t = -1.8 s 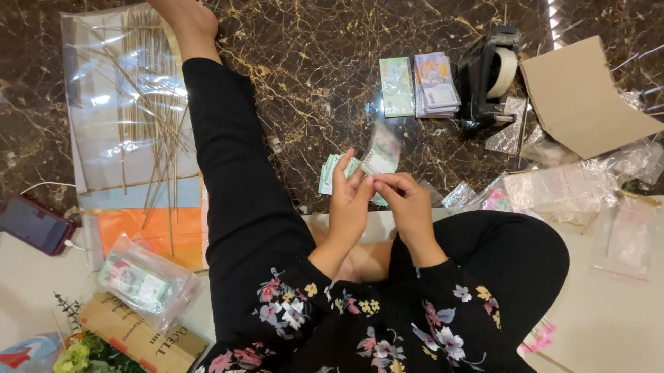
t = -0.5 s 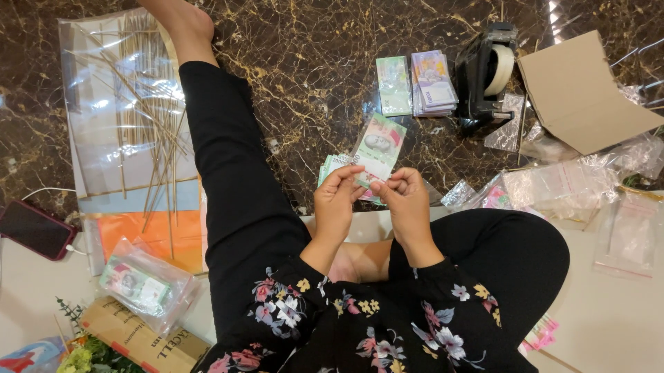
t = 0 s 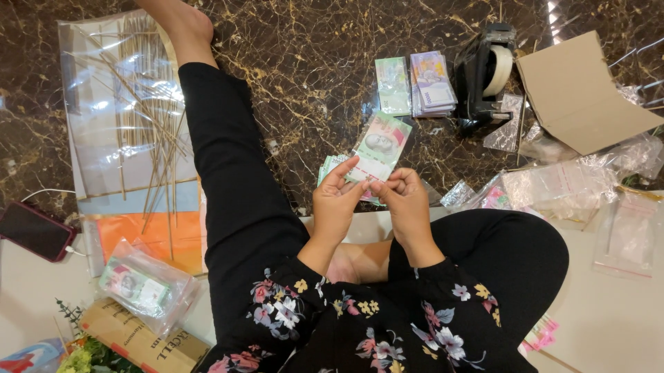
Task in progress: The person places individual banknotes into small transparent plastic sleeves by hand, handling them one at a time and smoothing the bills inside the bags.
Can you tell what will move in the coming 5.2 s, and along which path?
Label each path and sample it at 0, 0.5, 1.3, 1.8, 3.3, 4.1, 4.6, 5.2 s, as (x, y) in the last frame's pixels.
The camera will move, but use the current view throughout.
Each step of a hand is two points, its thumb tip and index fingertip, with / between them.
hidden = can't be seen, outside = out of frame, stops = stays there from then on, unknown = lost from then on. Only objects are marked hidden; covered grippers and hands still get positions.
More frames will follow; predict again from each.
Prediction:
green banknote in clear plastic sleeve: (378, 151) (401, 163) (409, 167) (402, 170) (372, 156) (373, 163) (371, 176) (366, 186)
left hand: (369, 187)/(356, 158) (381, 199)/(377, 171) (376, 205)/(376, 177) (374, 205)/(373, 176) (341, 178)/(342, 157) (339, 178)/(337, 165) (332, 179)/(335, 172) (331, 178)/(335, 167)
right hand: (369, 182)/(389, 176) (379, 187)/(385, 168) (390, 185)/(393, 180) (394, 175)/(393, 177) (389, 176)/(394, 164) (405, 171)/(409, 160) (407, 176)/(414, 167) (403, 185)/(405, 173)

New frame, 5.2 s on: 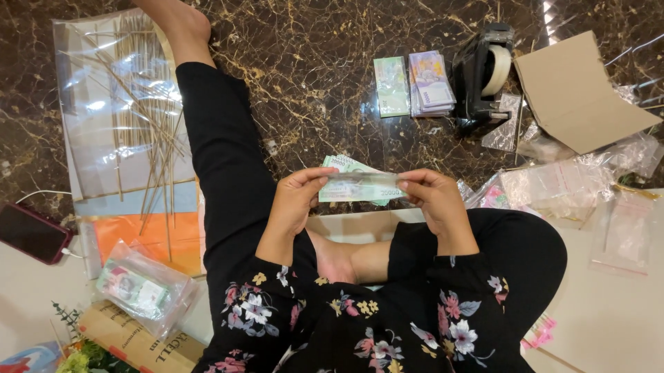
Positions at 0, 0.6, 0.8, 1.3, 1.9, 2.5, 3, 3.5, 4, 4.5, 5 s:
green banknote in clear plastic sleeve: (362, 186) (363, 193) (361, 192) (359, 195) (365, 188) (364, 184) (362, 179) (402, 85) (391, 90) stops
left hand: (327, 178)/(331, 167) (330, 184)/(333, 172) (329, 185)/(331, 174) (330, 183)/(333, 172) (332, 186)/(334, 173) (329, 183)/(333, 173) (329, 188)/(330, 173) (308, 168)/(304, 150) (314, 169)/(312, 156) (315, 170)/(312, 156) (315, 175)/(315, 163)
right hand: (399, 185)/(401, 174) (394, 189)/(399, 177) (395, 186)/(400, 174) (395, 184)/(398, 172) (404, 176)/(407, 166) (394, 194)/(400, 183) (397, 190)/(402, 180) (417, 122)/(423, 122) (396, 119)/(400, 119) (402, 115)/(401, 122) (428, 174)/(430, 165)

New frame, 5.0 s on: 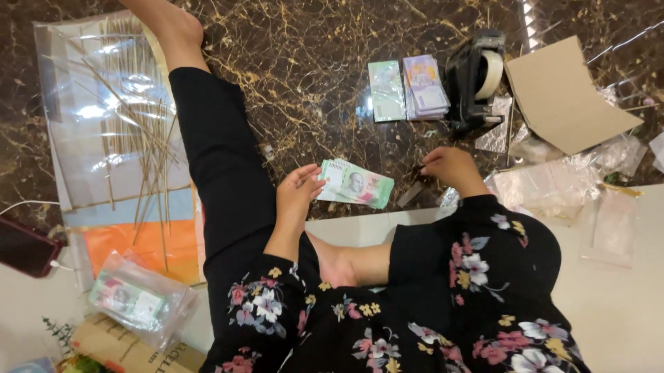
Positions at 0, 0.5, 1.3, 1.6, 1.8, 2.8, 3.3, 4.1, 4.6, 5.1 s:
green 20000 banknote: (355, 183) (353, 182) (352, 180) (353, 162) (366, 162) (348, 163) (354, 163) (350, 183) (353, 186) (351, 193)
left hand: (315, 177)/(314, 165) (313, 181)/(315, 171) (332, 185)/(322, 169) (330, 180)/(327, 172) (344, 185)/(339, 175) (325, 184)/(322, 176) (320, 179)/(322, 176) (318, 181)/(318, 171) (316, 180)/(319, 170) (326, 185)/(329, 178)
right hand: (425, 174)/(427, 165) (374, 197)/(384, 177) (383, 171)/(376, 165) (368, 174)/(378, 158) (345, 188)/(353, 171) (380, 156)/(392, 137) (381, 164)/(382, 164) (378, 176)/(379, 168) (378, 171)/(378, 161) (370, 183)/(368, 164)

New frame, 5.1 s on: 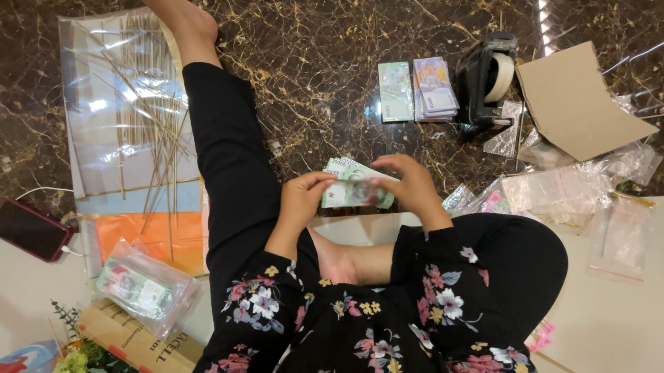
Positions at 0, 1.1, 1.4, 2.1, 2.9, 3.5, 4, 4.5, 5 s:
green 20000 banknote: (356, 193) (354, 180) (357, 177) (355, 168) (366, 160) (359, 163) (340, 170) (364, 157) (354, 170)
left hand: (331, 183)/(334, 177) (319, 173)/(321, 165) (310, 165)/(314, 159) (323, 174)/(320, 169) (334, 175)/(332, 171) (329, 176)/(326, 171) (347, 177)/(349, 178) (312, 165)/(317, 160) (318, 171)/(316, 169)
right hand: (375, 183)/(374, 165) (385, 173)/(387, 165) (389, 171)/(392, 165) (386, 170)/(392, 165) (388, 157)/(393, 159) (384, 164)/(388, 159) (365, 172)/(369, 171) (390, 164)/(393, 163) (382, 173)/(387, 171)

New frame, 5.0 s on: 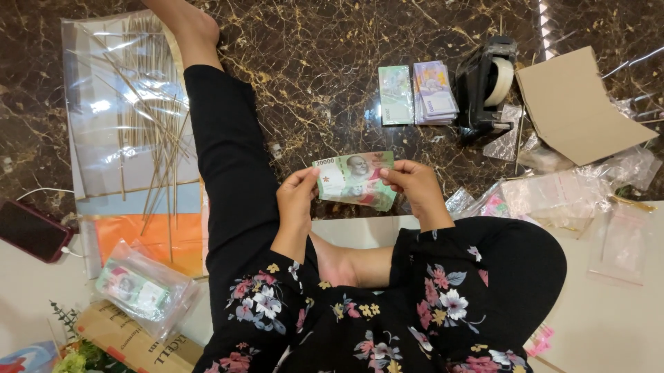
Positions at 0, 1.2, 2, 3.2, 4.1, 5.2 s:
green 20000 banknote: (354, 170) (359, 178) (358, 181) (362, 190) (357, 186) (357, 186)
empty clear plastic sleeve: hidden hidden (413, 191) (419, 171) (348, 174) (339, 171)
left hand: (318, 171)/(316, 168) (336, 183)/(333, 178) (332, 183)/(330, 177) (344, 193)/(340, 180) (341, 181)/(342, 163) (343, 180)/(354, 173)
right hand: (382, 173)/(387, 172) (374, 172)/(376, 164) (405, 157)/(405, 154) (439, 161)/(438, 156) (376, 185)/(368, 183) (381, 169)/(377, 179)

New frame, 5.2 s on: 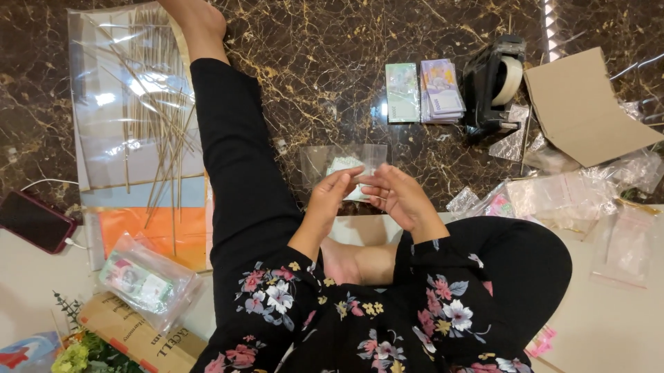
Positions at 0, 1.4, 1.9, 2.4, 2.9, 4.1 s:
left hand: (347, 175)/(358, 168) (345, 181)/(352, 165) (347, 180)/(358, 165) (345, 180)/(358, 167) (344, 178)/(357, 167) (330, 169)/(336, 155)
right hand: (385, 165)/(381, 174) (364, 186)/(371, 183) (359, 193)/(357, 189) (356, 197)/(355, 192) (353, 197)/(355, 191) (363, 186)/(364, 182)

